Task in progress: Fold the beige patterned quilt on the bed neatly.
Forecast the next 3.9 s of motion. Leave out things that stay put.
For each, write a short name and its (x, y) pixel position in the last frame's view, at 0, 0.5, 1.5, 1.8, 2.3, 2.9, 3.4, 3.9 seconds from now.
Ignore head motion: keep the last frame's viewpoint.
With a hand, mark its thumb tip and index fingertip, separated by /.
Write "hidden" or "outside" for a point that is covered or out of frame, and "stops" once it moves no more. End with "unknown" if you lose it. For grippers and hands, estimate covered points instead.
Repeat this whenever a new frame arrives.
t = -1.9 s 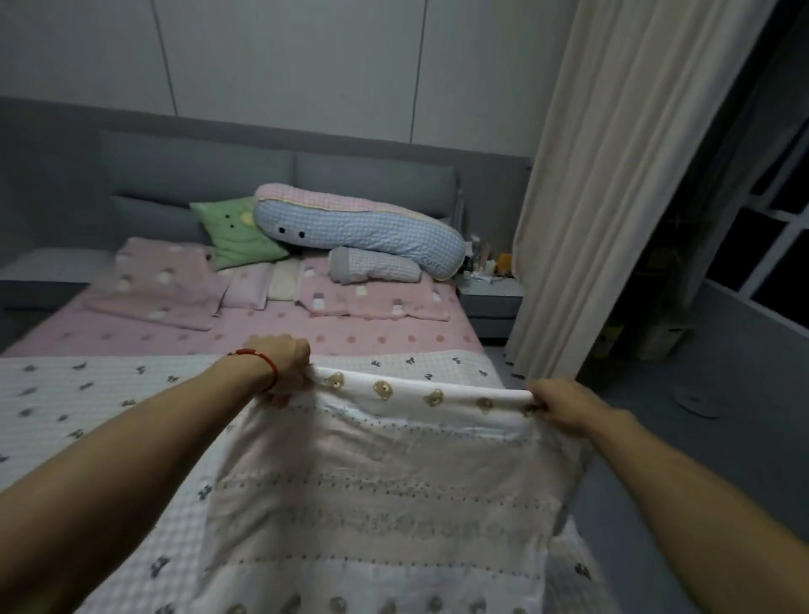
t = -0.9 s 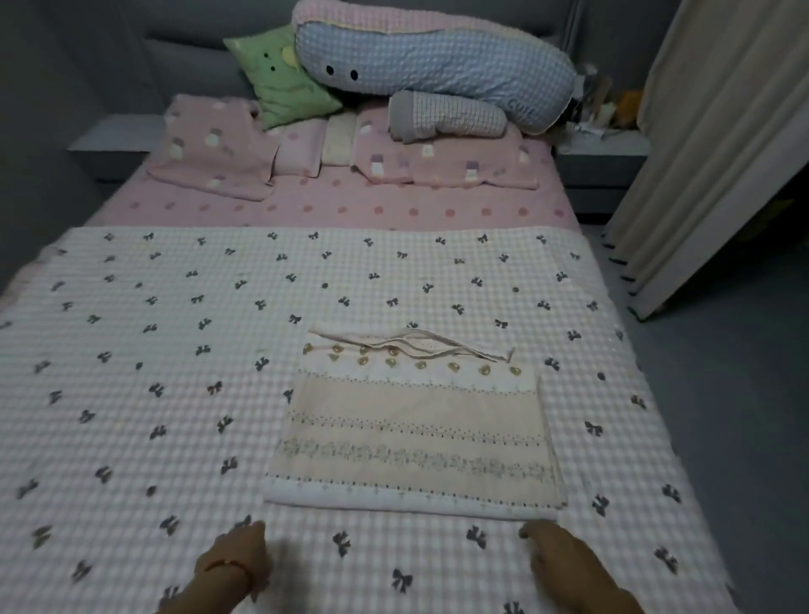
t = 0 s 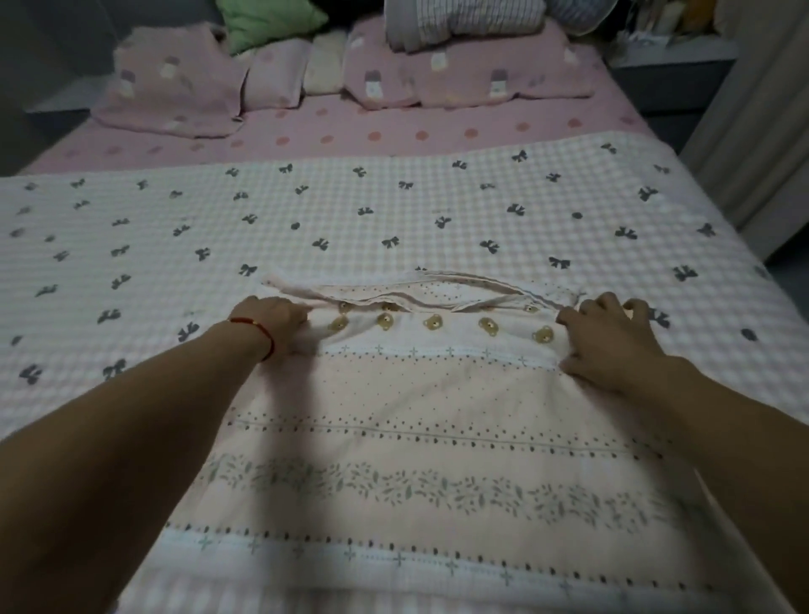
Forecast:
beige patterned quilt: (436, 424) (403, 468) hidden hidden (400, 465) (387, 453) (408, 423) (402, 424)
left hand: (293, 343)/(297, 330) (60, 592)/(119, 553) unknown
right hand: (559, 357)/(563, 327) outside/(765, 539) unknown

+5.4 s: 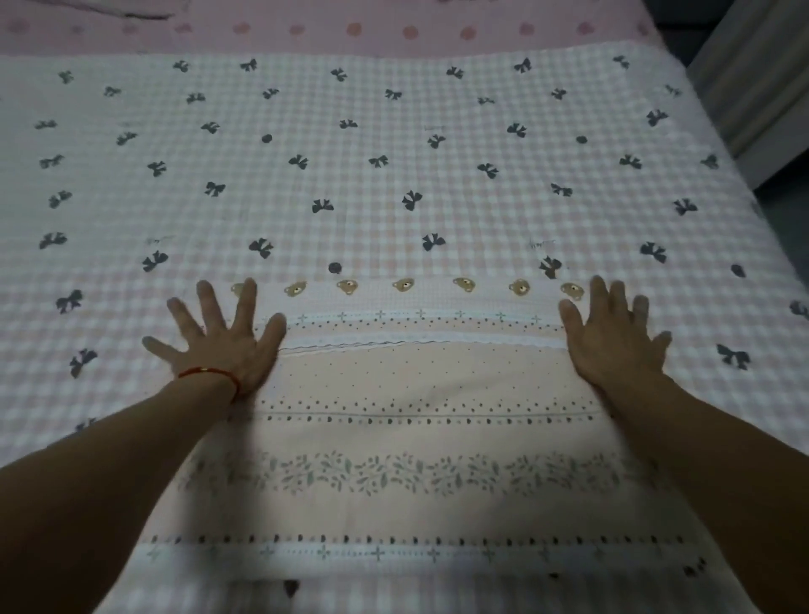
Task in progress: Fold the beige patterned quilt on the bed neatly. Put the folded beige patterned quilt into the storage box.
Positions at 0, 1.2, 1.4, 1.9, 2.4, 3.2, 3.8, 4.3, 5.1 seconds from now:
beige patterned quilt: (411, 418) (224, 433) (252, 410) (284, 411) (262, 428) hidden hidden outside outside
left hand: (280, 314)/(243, 283) (175, 351)/(234, 356) (106, 344)/(164, 367) (214, 385)/(183, 361) (201, 393)/(179, 385) unknown
right hand: (566, 303)/(597, 279) (186, 228)/(234, 250) (89, 337)/(151, 322) (311, 418)/(356, 367) (329, 409)/(409, 378) unknown

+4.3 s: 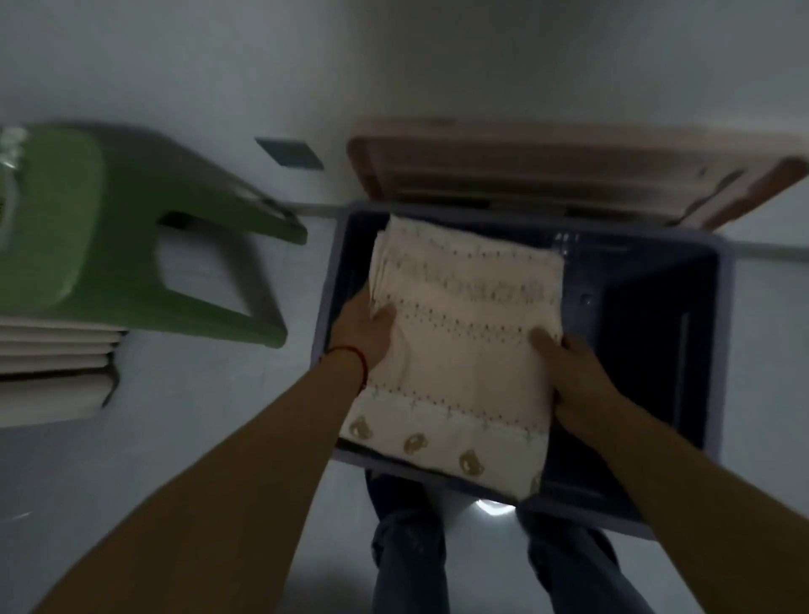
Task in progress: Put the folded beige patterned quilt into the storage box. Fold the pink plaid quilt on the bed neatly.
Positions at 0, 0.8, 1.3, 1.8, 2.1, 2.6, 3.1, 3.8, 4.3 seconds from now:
beige patterned quilt: (458, 354) (440, 343) (442, 336) (444, 314) stops
left hand: (390, 304)/(379, 284) (397, 340)/(407, 292) (389, 375)/(390, 332) (258, 458)/(273, 398) unknown
right hand: (529, 331)/(525, 332) (456, 390)/(463, 300) (451, 422)/(457, 353) (354, 467)/(353, 448) unknown

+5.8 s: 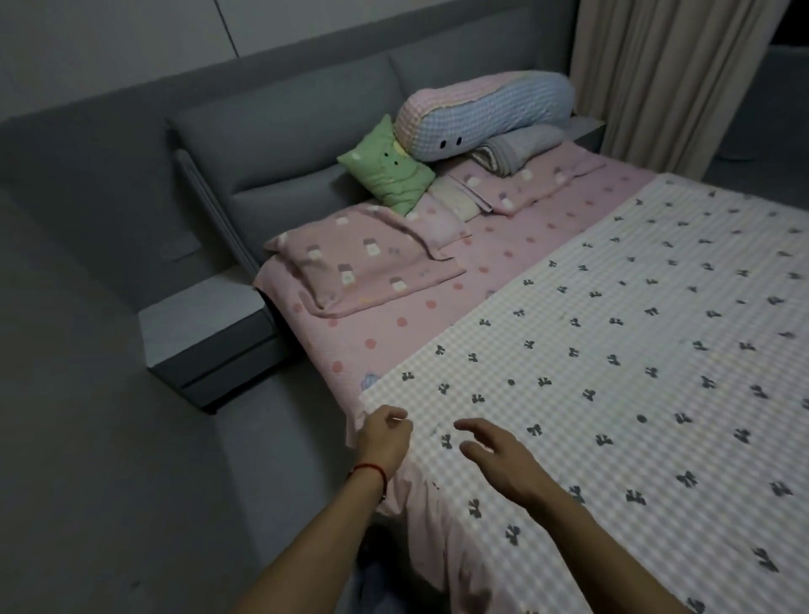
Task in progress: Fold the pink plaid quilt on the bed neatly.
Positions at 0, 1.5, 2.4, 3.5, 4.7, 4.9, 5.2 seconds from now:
pink plaid quilt with bows: (645, 367) (642, 385) outside (649, 354) stops
left hand: (407, 427)/(409, 418) (463, 421)/(472, 418) outside unknown
right hand: (464, 440)/(454, 425) (480, 444)/(480, 437) outside unknown

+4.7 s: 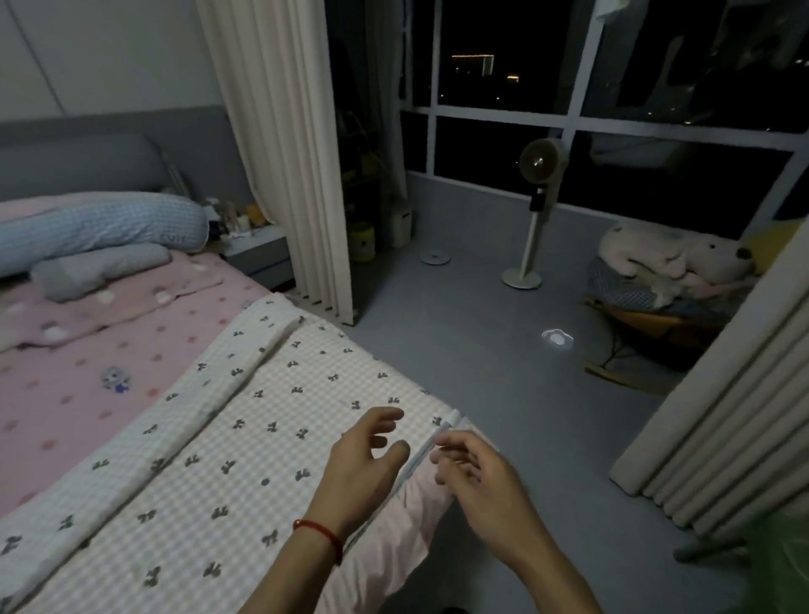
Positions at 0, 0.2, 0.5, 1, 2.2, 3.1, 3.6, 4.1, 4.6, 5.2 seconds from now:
pink plaid quilt with bows: (227, 475) (227, 475) (227, 475) (227, 475) (234, 341) (247, 331) (272, 344) (327, 333) (344, 361) (338, 418)
left hand: (403, 440)/(406, 411) (441, 358)/(439, 340) (455, 296)/(444, 281) (444, 233)/(425, 222) (281, 261)/(261, 259) (292, 288)/(276, 300) (335, 319)/(336, 328) (384, 340)/(387, 345) (411, 373)/(410, 384) (412, 411)/(417, 417)
right hand: (439, 455)/(434, 442) (462, 381)/(454, 371) (472, 300)/(467, 296) (472, 240)/(469, 237) (281, 284)/(276, 288) (307, 289)/(298, 295) (373, 290)/(368, 295) (420, 313)/(414, 315) (459, 347)/(455, 351) (445, 397)/(444, 399)

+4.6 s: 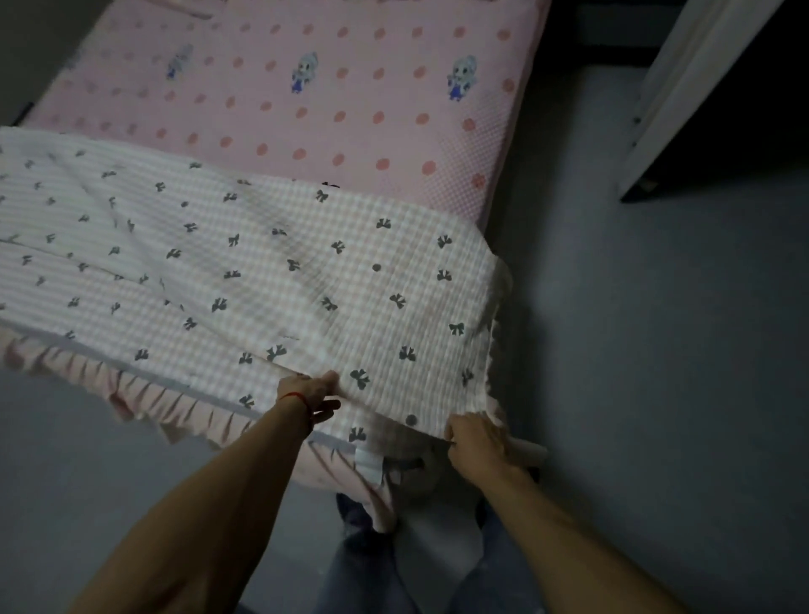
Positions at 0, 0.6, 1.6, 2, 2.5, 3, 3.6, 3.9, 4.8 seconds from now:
pink plaid quilt with bows: (240, 285) (246, 319) (281, 318) (263, 316) (246, 300) (241, 287) (214, 283) (168, 277) (125, 278)
left hand: (338, 379)/(322, 385) (331, 398)/(332, 406) (298, 403)/(304, 409) (305, 419)/(303, 426) (247, 385)/(226, 379) (219, 347)/(248, 321) (227, 357)/(254, 321) (186, 355)/(219, 328) (76, 291)/(81, 293)
right hand: (458, 438)/(449, 434) (388, 435)/(384, 435) (416, 455)/(417, 458) (387, 446)/(411, 441) (305, 397)/(317, 350) (315, 404)/(325, 360) (320, 401)/(333, 364) (262, 368)/(287, 356) (161, 329)/(163, 334)

